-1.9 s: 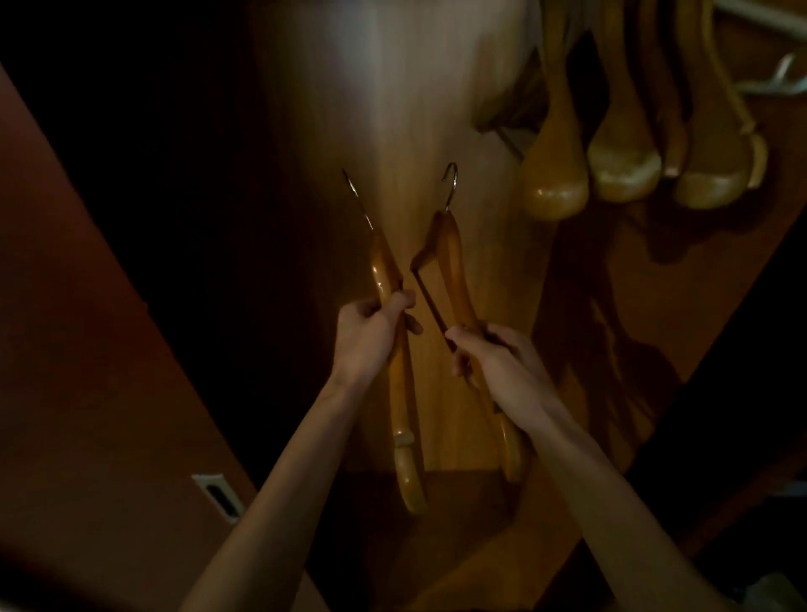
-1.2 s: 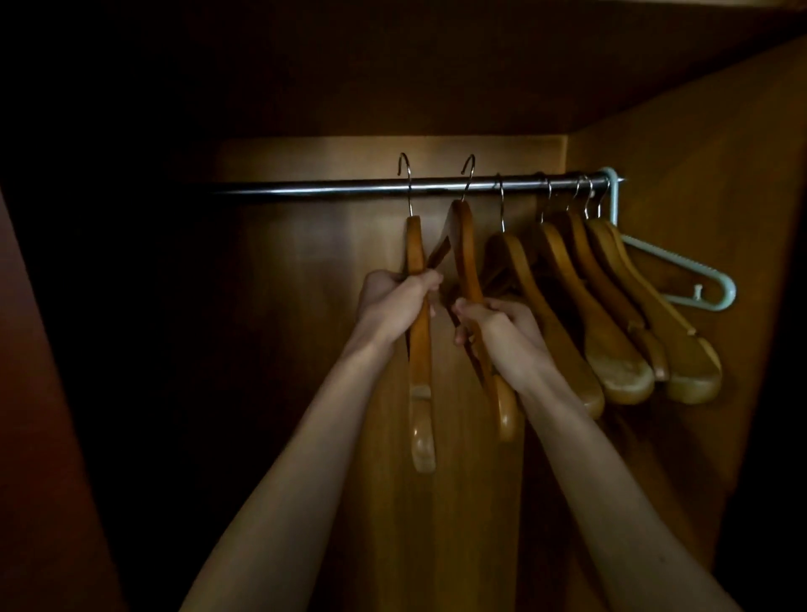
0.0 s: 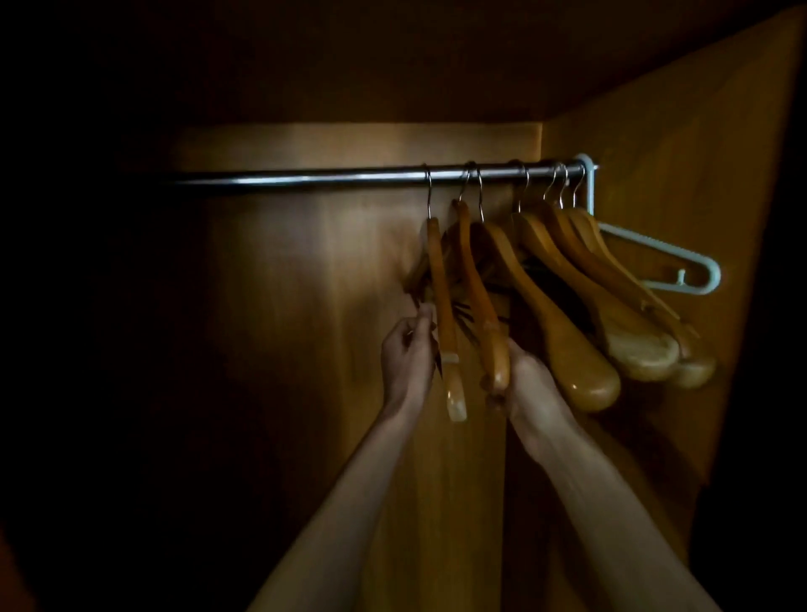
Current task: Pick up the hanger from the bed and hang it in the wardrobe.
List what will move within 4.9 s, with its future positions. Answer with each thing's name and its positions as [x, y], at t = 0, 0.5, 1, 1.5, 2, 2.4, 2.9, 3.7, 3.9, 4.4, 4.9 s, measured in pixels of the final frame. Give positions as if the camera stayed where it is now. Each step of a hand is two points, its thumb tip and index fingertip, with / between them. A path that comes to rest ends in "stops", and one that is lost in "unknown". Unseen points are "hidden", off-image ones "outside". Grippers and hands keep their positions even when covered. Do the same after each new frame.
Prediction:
wooden hanger with pale tips: [443, 303] [458, 341] hidden hidden hidden hidden hidden hidden hidden hidden hidden
reddish wooden hanger: [477, 288] [516, 332] hidden hidden hidden hidden hidden hidden hidden hidden hidden
left hand: [425, 311]/[439, 332] outside outside outside unknown
right hand: [494, 338]/[470, 349] outside outside outside unknown

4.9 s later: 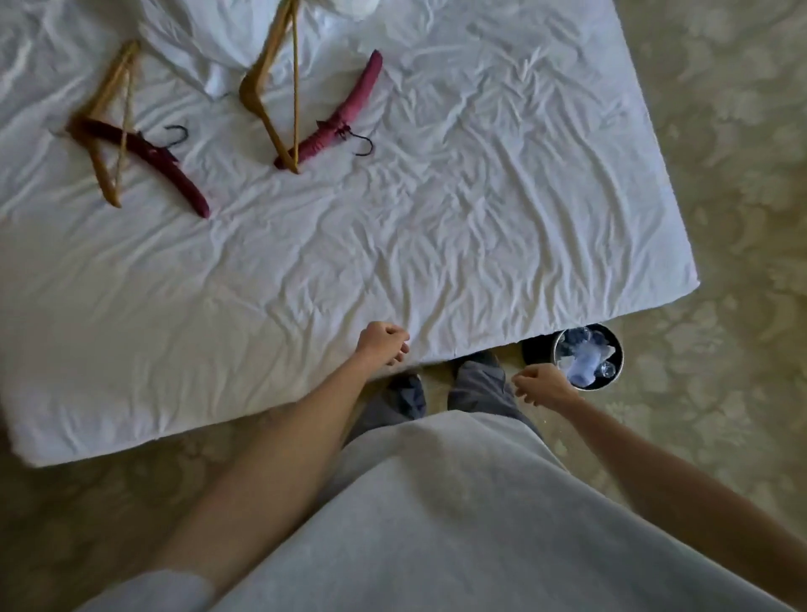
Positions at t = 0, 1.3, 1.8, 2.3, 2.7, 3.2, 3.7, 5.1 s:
wooden hanger with crossbar: [260, 91] [258, 79] [259, 104] [254, 154] [247, 158] [220, 176] [306, 229] outside
red padded hanger: [338, 122] [336, 118] [354, 134] [402, 146] [396, 159] [407, 136] [361, 181] outside
left hand: [401, 337]/[404, 344] [263, 123]/[267, 133] [267, 138]/[263, 148] [282, 133]/[282, 158] [274, 136]/[274, 156] [228, 159]/[238, 169] [315, 206]/[319, 209] outside
right hand: [521, 386]/[519, 396] [363, 106]/[351, 100] [380, 128]/[365, 118] [420, 153]/[415, 137] [412, 165]/[408, 149] [418, 158]/[419, 152] [354, 209]/[352, 202] outside

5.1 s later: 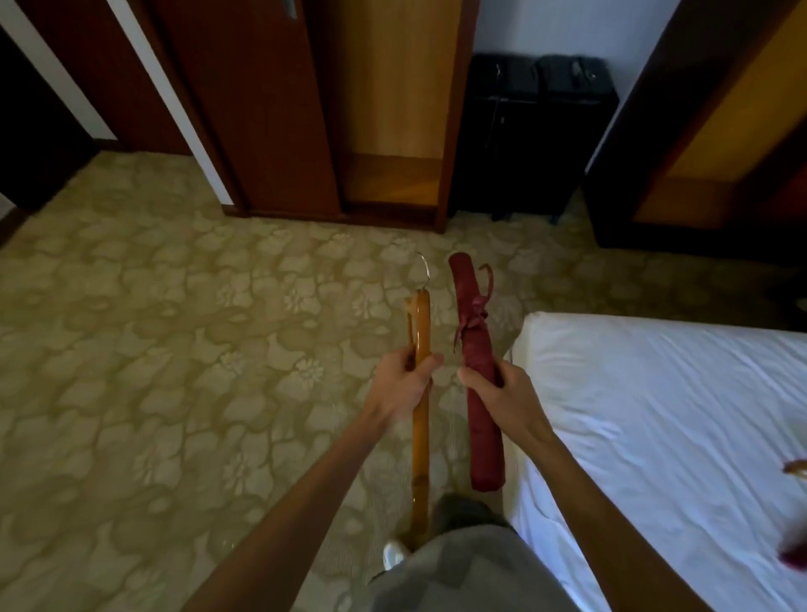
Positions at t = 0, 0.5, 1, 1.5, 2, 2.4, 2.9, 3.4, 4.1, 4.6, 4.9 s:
wooden hanger with crossbar: [421, 379] [386, 228] [358, 138] [357, 59] outside outside outside outside outside outside hidden
red padded hanger: [478, 360] [418, 174] [380, 65] outside outside outside outside outside outside hidden hidden
left hand: [440, 355]/[433, 375] [395, 171]/[387, 182] [362, 71]/[357, 81] outside/[353, 2] outside outside outside outside outside outside [395, 10]/[393, 15]
right hand: [457, 371]/[463, 378] [404, 169]/[407, 177] [368, 58]/[371, 66] outside outside outside outside outside outside outside [393, 17]/[392, 14]

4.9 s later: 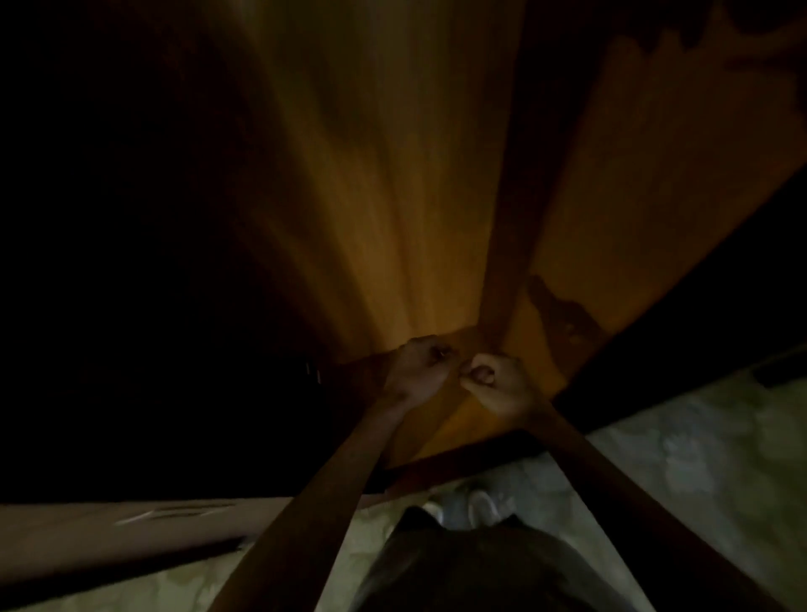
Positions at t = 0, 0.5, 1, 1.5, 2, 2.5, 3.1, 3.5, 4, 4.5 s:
left hand: [457, 357]/[455, 366] [488, 517]/[478, 526] outside outside outside outside unknown
right hand: [463, 382]/[464, 384] [532, 592]/[525, 594] outside outside outside outside unknown

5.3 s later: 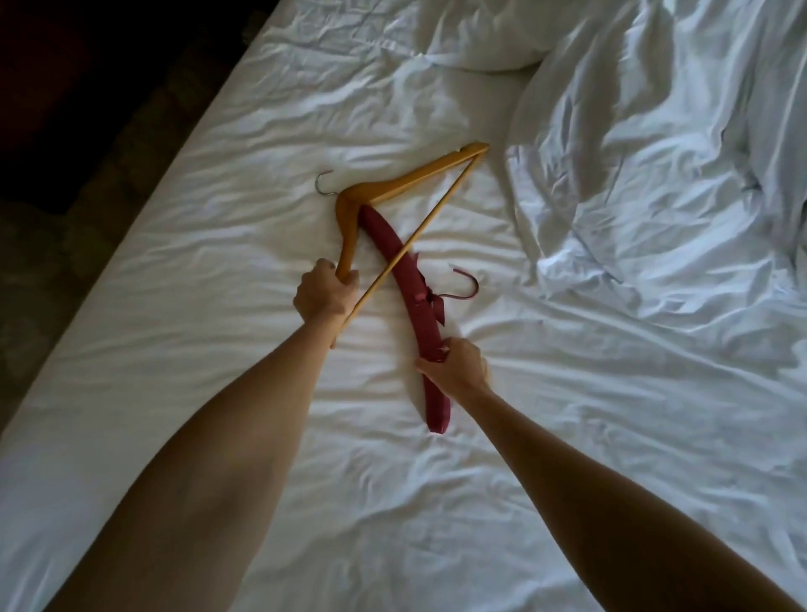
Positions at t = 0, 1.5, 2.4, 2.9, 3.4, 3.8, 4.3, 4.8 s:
wooden hanger with crossbar: [363, 208] outside hidden hidden hidden hidden hidden hidden
red padded hanger: [419, 303] [559, 582] hidden hidden hidden hidden hidden hidden
left hand: [355, 270]/[337, 276] outside unknown
right hand: [416, 361]/[430, 361] outside unknown

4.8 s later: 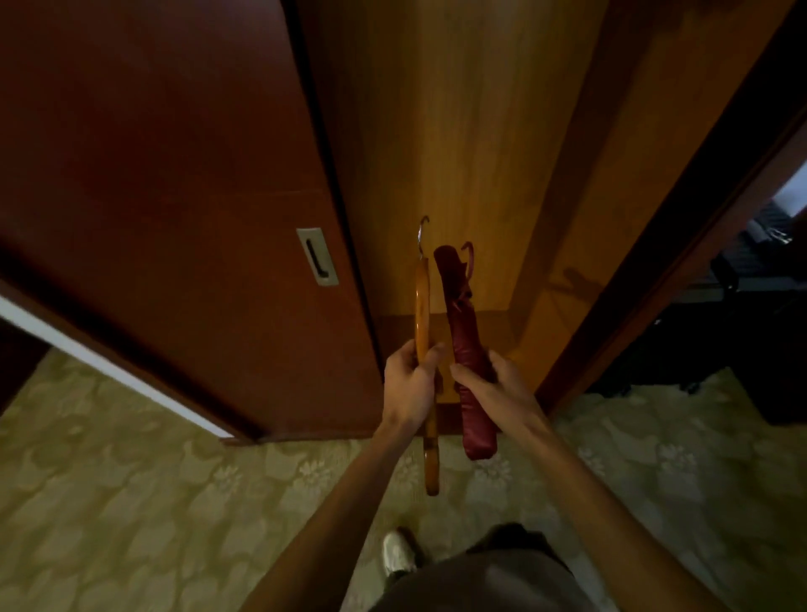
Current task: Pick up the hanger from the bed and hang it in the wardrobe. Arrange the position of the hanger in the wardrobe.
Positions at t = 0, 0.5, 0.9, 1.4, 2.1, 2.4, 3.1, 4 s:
wooden hanger with crossbar: [425, 360] [419, 213] [404, 90] outside outside outside outside outside
red padded hanger: [465, 343] [456, 191] [436, 48] outside outside outside outside outside
red-brown sliding wardrobe door: [177, 208] [177, 208] [177, 208] [177, 208] [177, 208] [177, 208] [177, 208] [124, 148]
left hand: [442, 341]/[439, 358] [429, 189]/[436, 207] [413, 36]/[408, 58] outside outside outside outside [364, 212]/[355, 223]
right hand: [449, 361]/[453, 356] [440, 190]/[444, 194] [415, 37]/[416, 52] outside outside outside outside [351, 258]/[375, 275]

